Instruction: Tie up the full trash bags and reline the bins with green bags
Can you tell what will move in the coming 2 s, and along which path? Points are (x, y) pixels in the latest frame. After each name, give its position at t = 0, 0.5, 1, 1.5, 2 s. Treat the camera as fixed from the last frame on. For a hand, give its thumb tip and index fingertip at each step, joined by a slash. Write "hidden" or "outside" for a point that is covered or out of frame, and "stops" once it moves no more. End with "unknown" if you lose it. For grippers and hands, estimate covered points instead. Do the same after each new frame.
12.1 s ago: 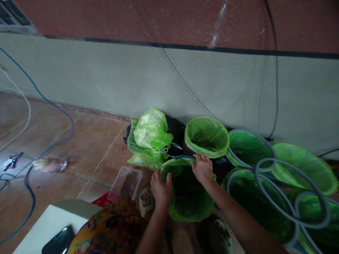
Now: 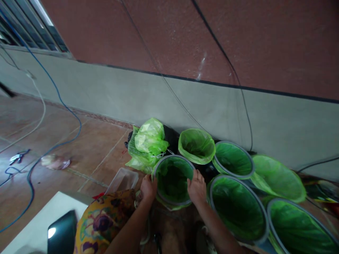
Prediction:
gray plastic bin ring: (174, 181) (174, 180) (181, 183) (179, 181) (173, 186)
left hand: (155, 178)/(152, 177) (155, 179)/(155, 177) (157, 175)/(153, 171) (160, 176)/(159, 169) (156, 169)/(152, 165)
right hand: (190, 179)/(195, 170) (195, 183)/(194, 169) (193, 189)/(200, 178) (195, 180)/(201, 171) (190, 195)/(196, 184)

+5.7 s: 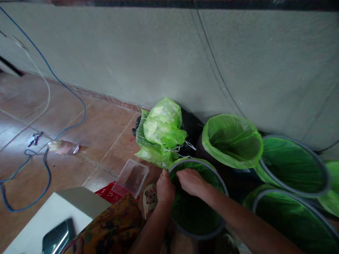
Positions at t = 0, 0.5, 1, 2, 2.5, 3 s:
gray plastic bin ring: (197, 198) (195, 195) (196, 197) (195, 192) (197, 194) (196, 190)
right hand: (178, 176)/(177, 178) (205, 160)/(202, 165) (229, 202)/(220, 204) (217, 216)/(216, 215) (232, 203)/(227, 203) (219, 209)/(221, 214)

